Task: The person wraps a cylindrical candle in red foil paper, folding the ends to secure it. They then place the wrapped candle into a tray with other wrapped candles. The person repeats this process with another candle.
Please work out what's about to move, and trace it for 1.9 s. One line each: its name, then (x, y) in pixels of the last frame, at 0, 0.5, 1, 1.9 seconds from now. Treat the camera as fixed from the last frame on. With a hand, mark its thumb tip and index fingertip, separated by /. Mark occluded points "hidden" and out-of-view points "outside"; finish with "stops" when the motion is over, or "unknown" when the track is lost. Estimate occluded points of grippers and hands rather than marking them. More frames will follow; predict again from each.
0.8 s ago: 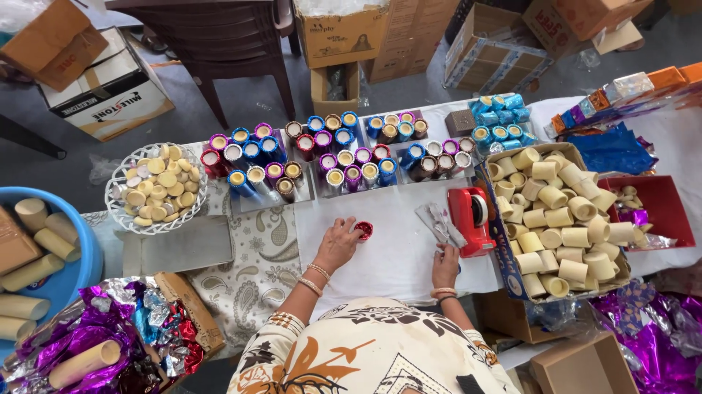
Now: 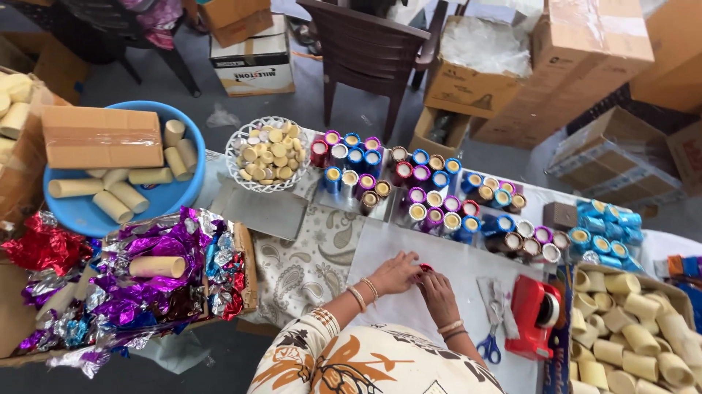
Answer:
left hand: (412, 281)/(420, 273) (343, 227)/(343, 216) (265, 153)/(257, 136) (418, 279)/(417, 262)
right hand: (418, 284)/(420, 276) (417, 283)/(418, 274) (421, 284)/(420, 271) (430, 287)/(438, 273)

